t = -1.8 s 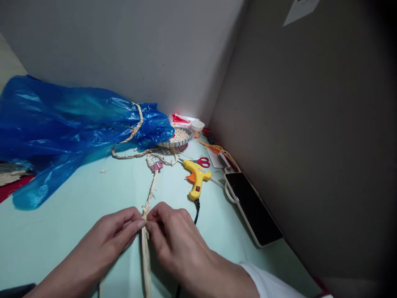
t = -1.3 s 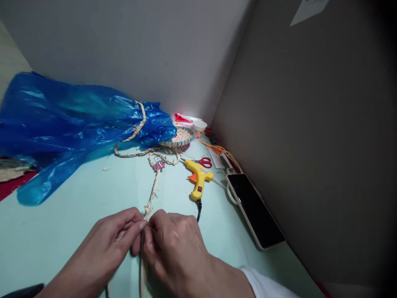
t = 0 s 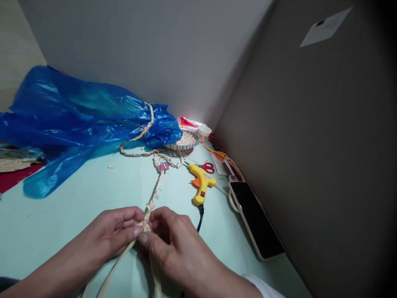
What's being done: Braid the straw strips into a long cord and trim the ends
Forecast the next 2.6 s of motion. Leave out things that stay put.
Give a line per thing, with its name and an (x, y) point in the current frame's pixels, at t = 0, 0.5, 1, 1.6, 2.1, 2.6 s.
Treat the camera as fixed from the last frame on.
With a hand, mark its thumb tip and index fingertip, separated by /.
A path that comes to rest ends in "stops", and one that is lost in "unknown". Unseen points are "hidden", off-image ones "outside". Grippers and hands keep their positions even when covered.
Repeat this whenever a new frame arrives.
left hand: (156, 228)/(146, 233) (149, 222)/(144, 215) (141, 230)/(135, 245) (149, 231)/(136, 273) unknown
right hand: (142, 232)/(143, 229) (148, 227)/(139, 251) (152, 225)/(144, 238) (155, 229)/(147, 246) (146, 225)/(137, 239) (153, 225)/(141, 239)

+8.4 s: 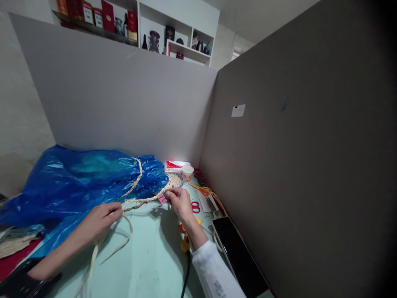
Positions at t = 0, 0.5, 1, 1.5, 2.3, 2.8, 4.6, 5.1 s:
braided straw cord: (140, 201) (143, 191) (147, 201) (147, 210) (147, 214) (147, 223) (151, 224) (149, 226)
pink binder clip: (162, 198) (169, 195) (153, 206) (154, 206) (152, 207) (151, 216) stops
left hand: (129, 208)/(117, 217) (127, 197)/(118, 207) (144, 205)/(138, 216) (149, 214)/(152, 221) (149, 220)/(143, 229) (150, 226)/(147, 238) (155, 225)/(152, 237) (155, 223)/(147, 239)
right hand: (167, 194)/(161, 198) (174, 188)/(169, 191) (157, 198)/(153, 202) (157, 199)/(153, 204) (154, 200)/(150, 204) (156, 210)/(151, 207) unknown

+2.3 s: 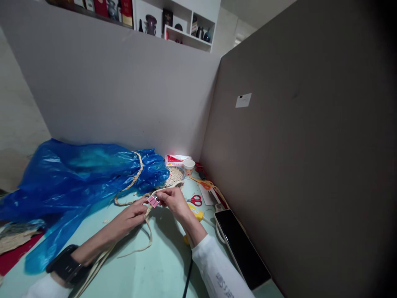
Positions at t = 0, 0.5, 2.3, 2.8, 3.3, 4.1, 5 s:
braided straw cord: (149, 208) (149, 217) (153, 218) (151, 220) (152, 218) stops
pink binder clip: (153, 201) (153, 210) stops
left hand: (151, 214)/(145, 223) (152, 220)/(149, 231) (157, 219)/(155, 230) (157, 217)/(150, 232) unknown
right hand: (156, 194)/(151, 198) (158, 203)/(152, 201) unknown

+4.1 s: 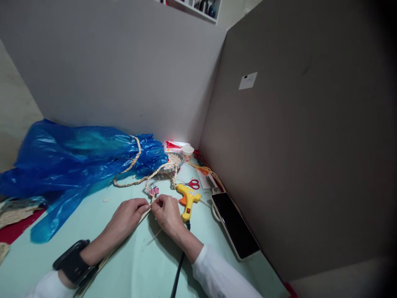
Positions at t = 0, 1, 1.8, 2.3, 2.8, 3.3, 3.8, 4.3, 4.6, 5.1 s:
left hand: (149, 204)/(147, 214) (150, 220)/(157, 223) (158, 205)/(152, 212) (155, 206)/(150, 210) (155, 202)/(147, 211) (153, 210)/(149, 212) (155, 208)/(150, 206) (156, 210)/(150, 209) (156, 209)/(150, 211) (153, 206)/(149, 213)
right hand: (155, 205)/(150, 208) (154, 205)/(149, 209) (157, 206)/(149, 215) (155, 207)/(154, 212) (145, 232)/(141, 227) (151, 206)/(152, 210) (153, 212)/(151, 214) (152, 212)/(153, 205) (153, 208)/(151, 218) (153, 208)/(155, 214)

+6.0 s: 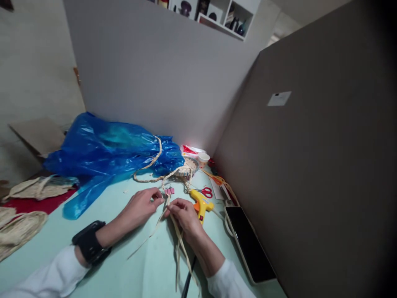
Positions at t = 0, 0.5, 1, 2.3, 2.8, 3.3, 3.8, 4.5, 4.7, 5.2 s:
left hand: (165, 201)/(163, 204) (168, 208)/(163, 211) (169, 207)/(162, 214) (171, 209)/(162, 214) (167, 213)/(162, 216) (165, 211)/(157, 218) (167, 221)/(167, 233) (167, 208)/(163, 212) (173, 211)/(164, 217) (169, 212)/(159, 216)

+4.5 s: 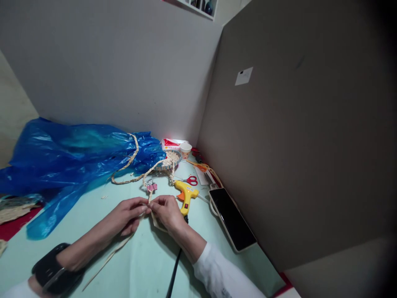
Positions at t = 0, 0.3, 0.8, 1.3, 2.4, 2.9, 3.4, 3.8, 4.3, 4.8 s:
left hand: (148, 204)/(147, 208) (154, 205)/(147, 213) (152, 207)/(141, 213) (148, 209)/(140, 215) (149, 210)/(143, 216) (149, 206)/(140, 219) (154, 221)/(151, 229) (150, 204)/(143, 215) (154, 203)/(146, 215) (155, 207)/(152, 210)

